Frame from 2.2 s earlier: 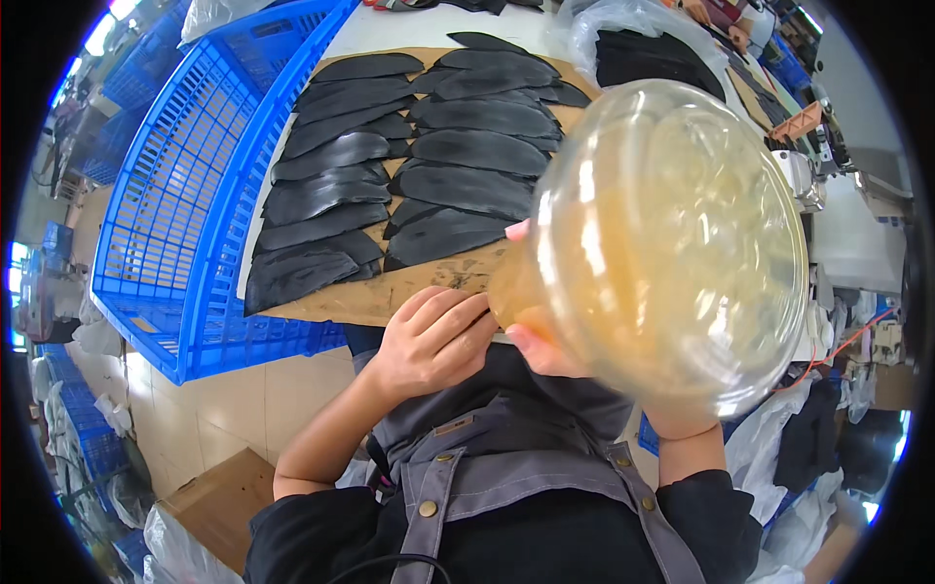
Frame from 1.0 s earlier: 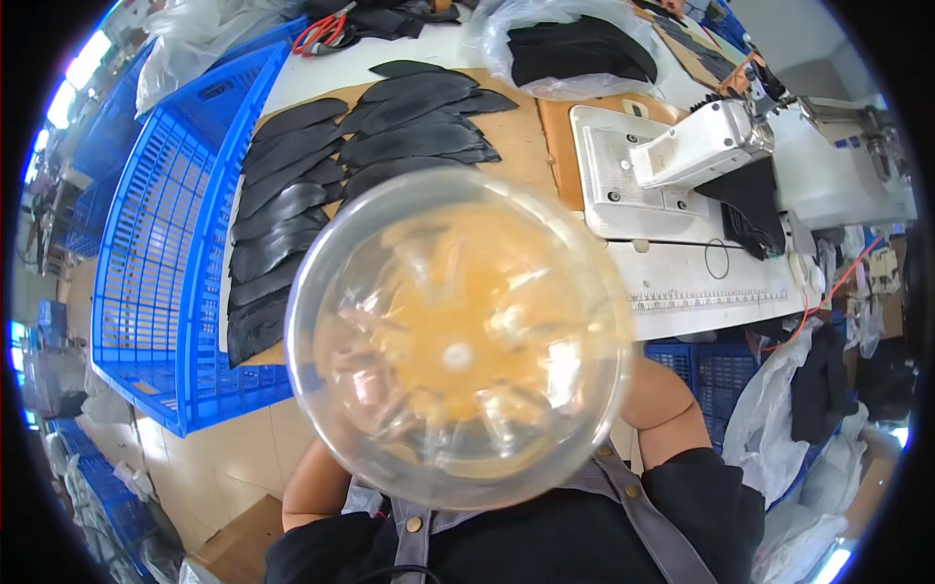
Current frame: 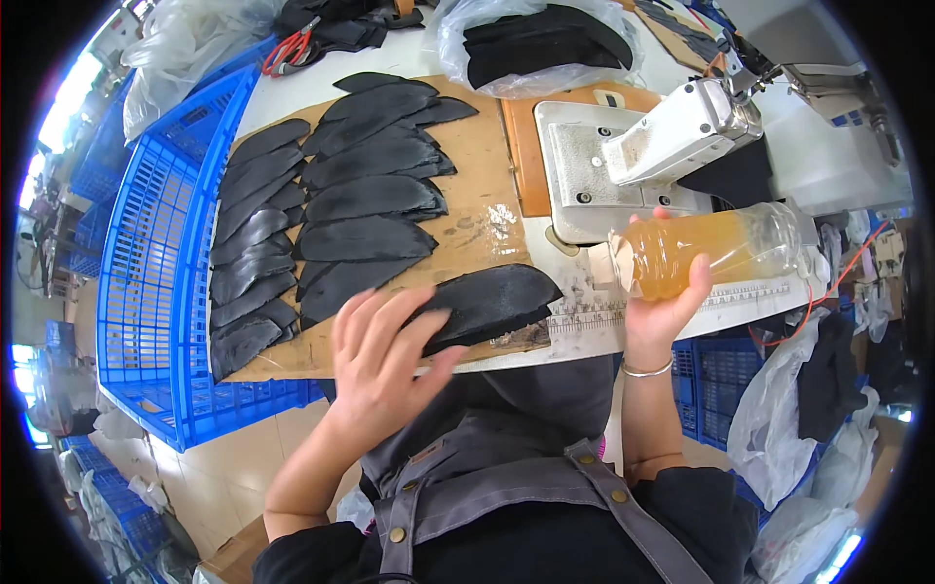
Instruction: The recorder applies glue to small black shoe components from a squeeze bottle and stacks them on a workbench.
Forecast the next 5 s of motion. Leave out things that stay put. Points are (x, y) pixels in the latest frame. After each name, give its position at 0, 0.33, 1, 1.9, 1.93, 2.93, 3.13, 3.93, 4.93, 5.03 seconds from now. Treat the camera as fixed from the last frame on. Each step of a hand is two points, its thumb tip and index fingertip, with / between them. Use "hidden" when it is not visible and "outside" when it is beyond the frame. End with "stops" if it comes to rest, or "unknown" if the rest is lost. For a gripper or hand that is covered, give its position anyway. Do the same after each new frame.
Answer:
clear squeeze bottle of amber glue: (704, 251) (685, 244) (679, 241) (674, 239) (673, 239) (671, 241) (671, 240) (672, 240) (540, 254) (507, 268)
black curved shoe piece: (489, 299) (489, 299) (523, 291) (270, 239) (279, 239) (416, 245) (420, 251) (399, 247) (368, 257) (368, 257)
left hand: (446, 350)/(435, 316) (524, 331)/(531, 259) (528, 312)/(508, 282) (264, 229)/(244, 232) (280, 225)/(258, 229) (406, 257)/(414, 244) (405, 260)/(418, 239) (376, 246)/(386, 207) (400, 364)/(400, 349) (399, 366)/(401, 351)
right hand: (707, 256)/(686, 212) (700, 246)/(673, 210) (692, 243)/(662, 210) (695, 243)/(668, 209) (694, 243)/(666, 209) (696, 243)/(663, 211) (695, 243)/(661, 210) (695, 239)/(668, 206) (450, 343)/(488, 195) (412, 370)/(437, 219)

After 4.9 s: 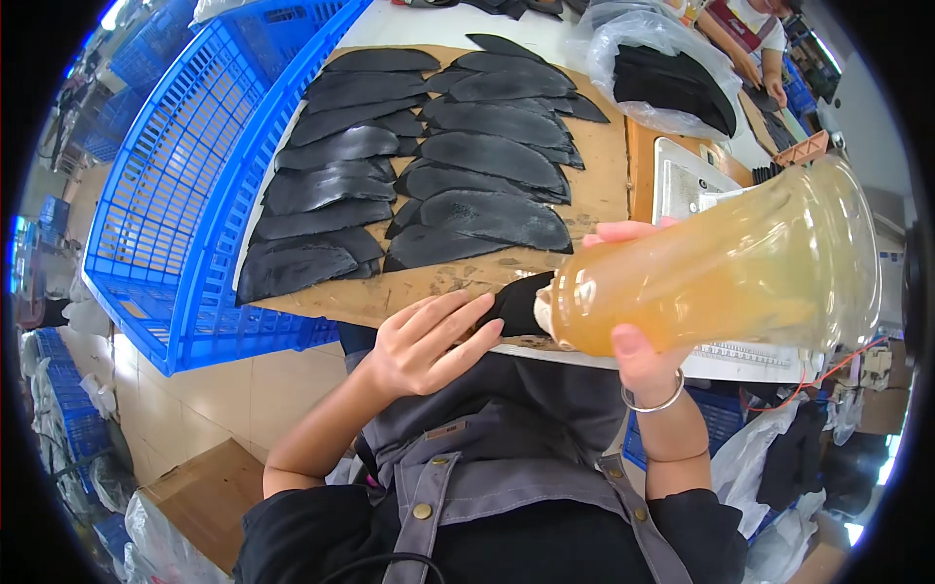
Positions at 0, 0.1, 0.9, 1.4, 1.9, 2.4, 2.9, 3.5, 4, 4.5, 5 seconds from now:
clear squeeze bottle of amber glue: (709, 277) (689, 280) (698, 277) (779, 312) (649, 355) (759, 317) (727, 309) (726, 319) (708, 318) (698, 309) (695, 309)
black curved shoe piece: (519, 304) (519, 304) (519, 304) (519, 304) (519, 304) (519, 304) (519, 304) (577, 295) (598, 285) (283, 70) (373, 61)
left hand: (479, 336)/(493, 321) (478, 337)/(494, 323) (478, 341)/(497, 326) (475, 339)/(491, 326) (462, 337)/(480, 330) (548, 339)/(557, 300) (595, 329)/(612, 268) (601, 288)/(604, 276) (603, 274)/(600, 265) (269, 49)/(264, 58) (360, 60)/(352, 58)
right hand: (614, 330)/(661, 210) (559, 347)/(618, 212) (576, 304)/(608, 228) (687, 311)/(734, 259) (572, 355)/(635, 263) (760, 324)/(757, 283) (745, 314)/(728, 277) (749, 346)/(715, 281) (737, 345)/(695, 278) (721, 341)/(679, 277) (723, 329)/(678, 276)

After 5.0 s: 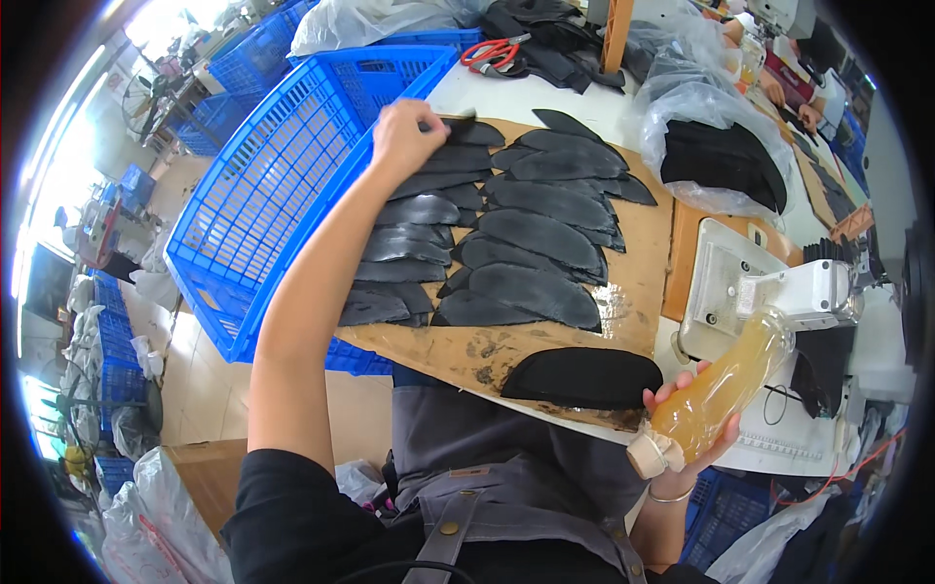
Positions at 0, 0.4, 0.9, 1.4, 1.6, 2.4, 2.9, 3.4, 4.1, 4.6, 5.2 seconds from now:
clear squeeze bottle of amber glue: (716, 394) (714, 391) (716, 389) (716, 386) (716, 390) (704, 367) (662, 368) (768, 366) (698, 427) (781, 418) (752, 399)
black curved shoe piece: (451, 126) (450, 151) (450, 150) (466, 153) (470, 158) (439, 152) stops
left hand: (436, 127)/(430, 124) (436, 161)/(434, 157) (442, 165)/(428, 138) (452, 159)/(473, 119) (463, 154)/(460, 121) (502, 395)/(520, 381) (501, 398)/(520, 386) (500, 395)/(518, 384) (489, 392)/(508, 388) (548, 406)/(555, 374) (623, 408)/(646, 351)
right hand: (741, 417)/(705, 360) (739, 416)/(701, 363) (740, 413)/(703, 360) (741, 410)/(703, 359) (742, 412)/(704, 361) (613, 406)/(672, 307) (531, 399)/(558, 323) (695, 383)/(740, 338) (590, 410)/(644, 339) (781, 430)/(783, 377) (774, 410)/(755, 370)

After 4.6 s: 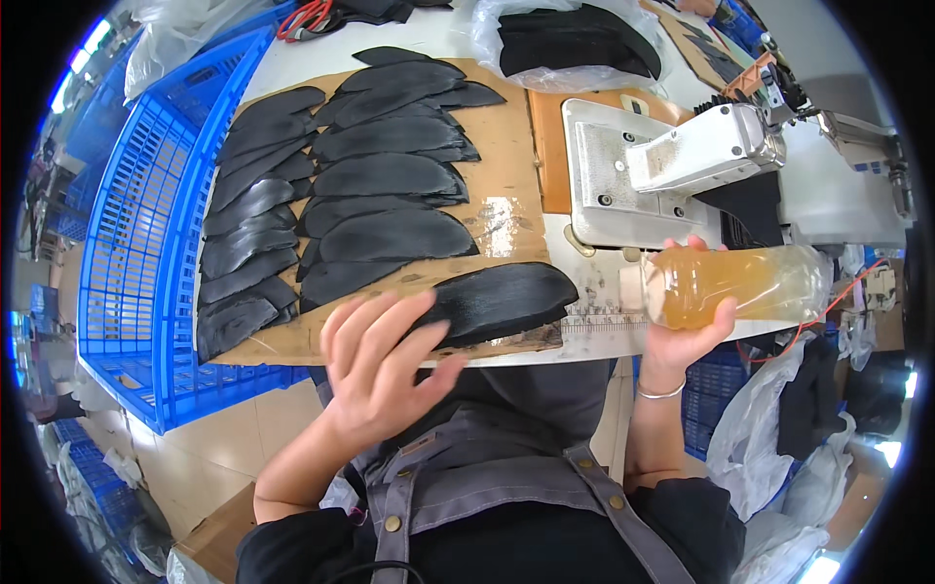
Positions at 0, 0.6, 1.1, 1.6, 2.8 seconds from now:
clear squeeze bottle of amber glue: (726, 286) (685, 274) (682, 273) (683, 271) (688, 268)
black curved shoe piece: (500, 299) (500, 299) (500, 299) (427, 305) (152, 178)
left hand: (451, 354)/(438, 318) (538, 327)/(541, 258) (534, 327)/(540, 295) (557, 310)/(563, 292) (150, 187)/(142, 182)
right hand: (732, 299)/(714, 243) (714, 279)/(678, 243) (713, 276)/(672, 237) (712, 275)/(672, 239) (716, 277)/(682, 239)

